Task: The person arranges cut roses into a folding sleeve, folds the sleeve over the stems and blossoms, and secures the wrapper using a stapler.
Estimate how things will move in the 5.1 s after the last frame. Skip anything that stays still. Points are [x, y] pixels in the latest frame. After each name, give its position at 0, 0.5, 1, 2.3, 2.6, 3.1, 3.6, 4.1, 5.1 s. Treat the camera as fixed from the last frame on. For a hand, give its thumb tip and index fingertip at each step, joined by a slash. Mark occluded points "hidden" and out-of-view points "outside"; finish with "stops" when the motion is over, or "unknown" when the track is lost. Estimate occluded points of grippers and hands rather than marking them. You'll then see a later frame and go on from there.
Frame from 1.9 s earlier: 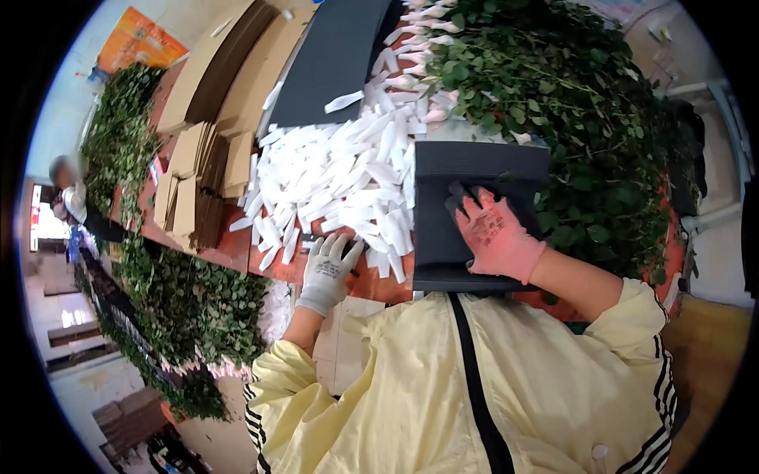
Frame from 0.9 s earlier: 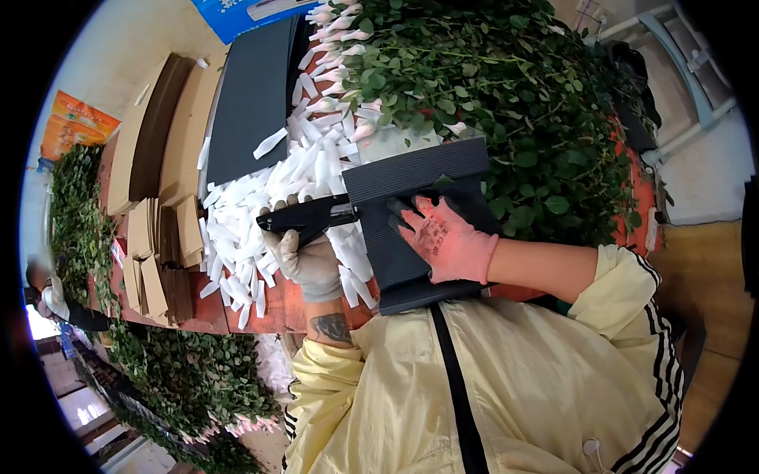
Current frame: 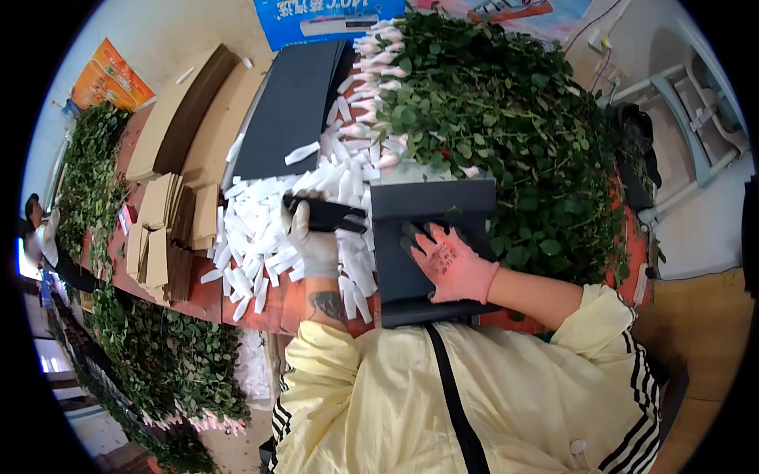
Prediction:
black stapler: [325, 214] [302, 297] [313, 283] stops
small brown cardboard piece: hidden hidden [158, 249] [423, 260] [419, 264] stops
bunch of pink roses: hidden hidden hidden hidden hidden hidden hidden outside [428, 117]
left hand: [302, 206]/[290, 192] [333, 298]/[336, 272] [174, 260]/[143, 260] [404, 325]/[405, 288] [407, 320]/[411, 289] [408, 328]/[417, 282] [376, 161]/[373, 141] [381, 142]/[382, 125] [397, 107]/[399, 120]
right hand: [429, 299]/[421, 247] [435, 298]/[421, 276] [432, 294]/[417, 267] [446, 251]/[447, 254] [442, 265]/[453, 253] [468, 175]/[467, 163] [428, 98]/[429, 89] [517, 3]/outside [452, 111]/[441, 87]

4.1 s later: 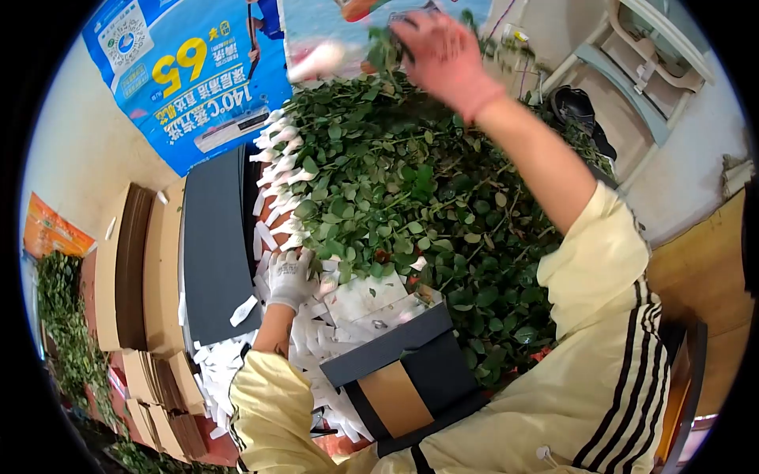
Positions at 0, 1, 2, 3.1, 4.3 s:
bunch of pink roses: [397, 53] [349, 241] [334, 198] [723, 118] [454, 404]
left hand: [313, 273]/[308, 251] [313, 237]/[322, 246] [293, 218]/[304, 213] [206, 436]/[228, 392] outside/[300, 448]
right hand: [408, 56]/[395, 29] [372, 230]/[350, 208] [360, 201]/[342, 168] unknown

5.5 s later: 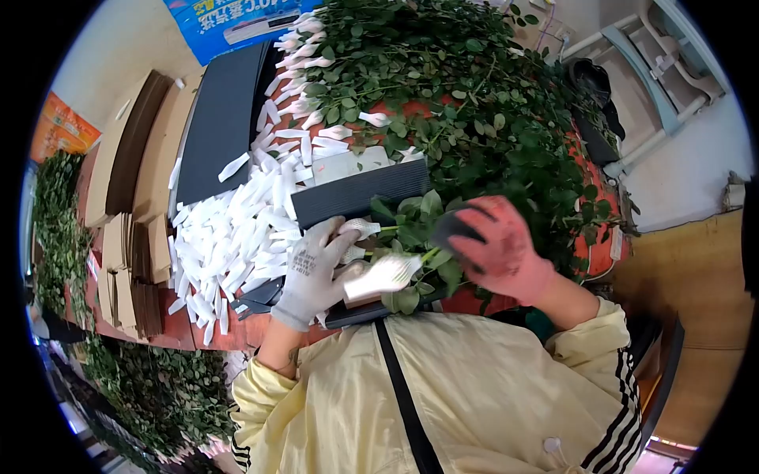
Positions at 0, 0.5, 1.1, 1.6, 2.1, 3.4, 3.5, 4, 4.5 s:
bunch of pink roses: [421, 251] [401, 267] [378, 263] [385, 266] [405, 261] [390, 264] [391, 265] [411, 260] [390, 262]
white mesh bud net: hidden [358, 294] [358, 294] [355, 298] [286, 291] hidden hidden hidden hidden
white mesh bud net: hidden hidden [346, 278] [346, 278] [346, 278] [346, 278] [355, 279] [305, 273] hidden
left hand: [359, 267]/[357, 233] [353, 288]/[344, 267] [333, 301]/[330, 288] [339, 306]/[333, 304] [262, 310]/[261, 308] [337, 289]/[338, 276] [337, 286]/[336, 279] [286, 288]/[282, 283] [363, 310]/[361, 286]
right hand: [467, 266]/[449, 245] [411, 231]/[397, 225] [401, 298]/[384, 284] [393, 296]/[384, 277] [393, 288]/[383, 280] [394, 278]/[376, 272] [393, 277]/[376, 269] [393, 274]/[380, 264] [394, 273]/[383, 252]

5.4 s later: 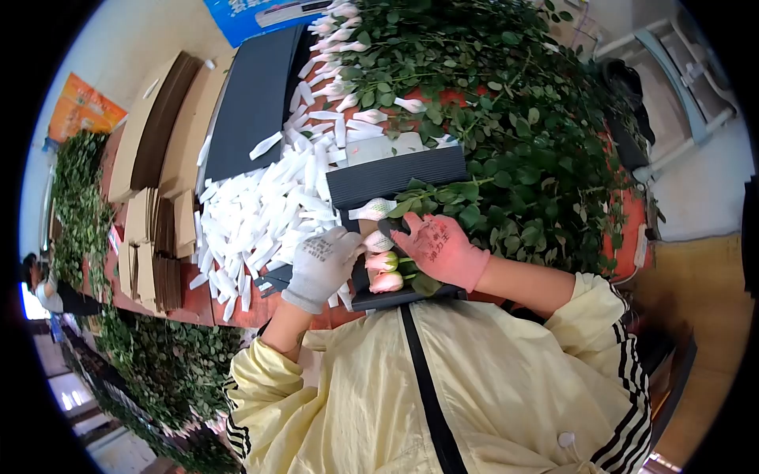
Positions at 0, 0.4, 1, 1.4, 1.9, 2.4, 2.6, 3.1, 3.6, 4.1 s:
pink rose with leafy stem: [378, 210] [378, 210] [378, 210] [378, 210] [386, 220] hidden [408, 211] [380, 222] stops
white mesh bud net: [374, 211] [374, 211] [374, 211] [374, 211] [381, 221] hidden [402, 213] [375, 222] [372, 222] [322, 223]
left hand: [360, 250]/[356, 242] [347, 251]/[344, 245] [392, 302]/[394, 269] [409, 298]/[393, 251] unknown
right hand: [413, 247]/[395, 231] [412, 249]/[397, 235] [411, 247]/[396, 234] [412, 249]/[398, 233] [422, 220]/[406, 206] unknown

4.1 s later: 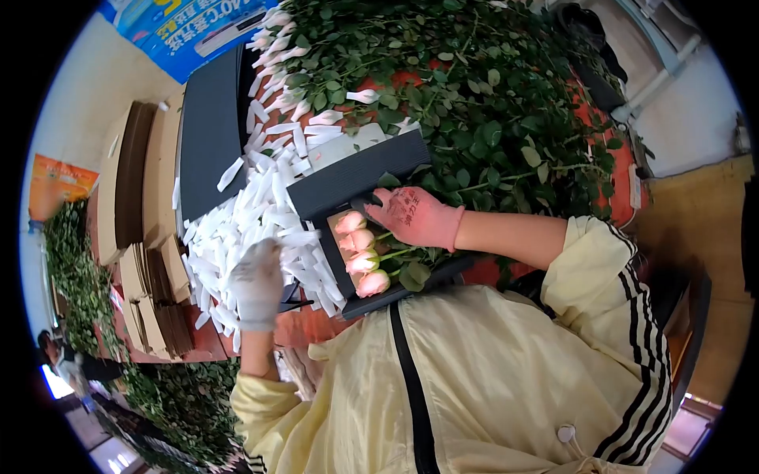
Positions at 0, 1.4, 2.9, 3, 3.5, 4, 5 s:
pink rose with leafy stem: hidden hidden [308, 44] outside [335, 180] [397, 144] [305, 172]
white mesh bud net: hidden hidden [301, 43] outside [279, 175] hidden hidden
left hand: [277, 249]/[274, 245] [362, 248]/[358, 226] [364, 246]/[356, 219] [360, 247]/[353, 219] [292, 201]/[287, 177] [251, 234]/[197, 198] [399, 262]/[362, 219]
right hand: [395, 222]/[372, 206] [430, 93]/[421, 87] [339, 32]/[337, 28] outside [375, 183]/[339, 153] [419, 149]/[394, 107] [421, 154]/[375, 148]

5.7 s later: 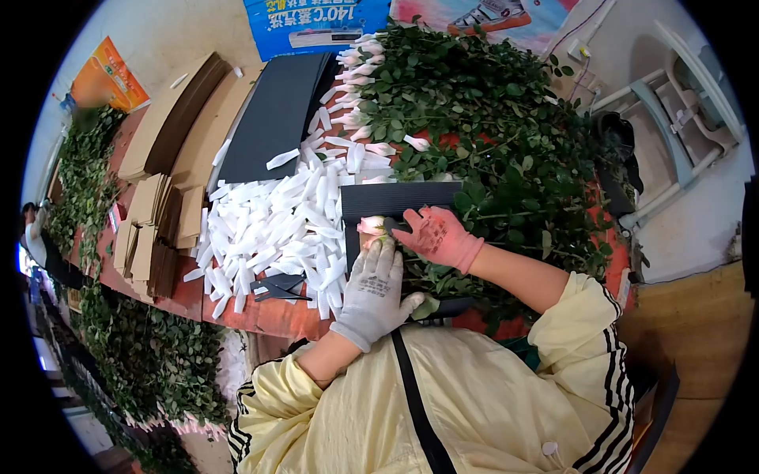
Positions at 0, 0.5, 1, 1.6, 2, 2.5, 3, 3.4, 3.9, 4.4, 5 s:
left hand: [419, 294]/[395, 251] [399, 284]/[389, 243] [359, 284]/[356, 252] [363, 279]/[367, 261] [376, 298]/[377, 281] [382, 300]/[384, 285] [377, 283]/[383, 268] [384, 288]/[383, 265] [381, 288]/[382, 262] [366, 258]/[373, 234] [198, 257]/[185, 250]
right hand: [415, 239]/[394, 231] [420, 243]/[409, 231] [416, 304]/[414, 284] [413, 299]/[413, 283] [396, 296]/[393, 284] [407, 267]/[391, 254] [413, 274]/[397, 258] [405, 256]/[405, 242] [405, 255]/[407, 240] [451, 279]/[448, 239] [441, 333]/[435, 302]

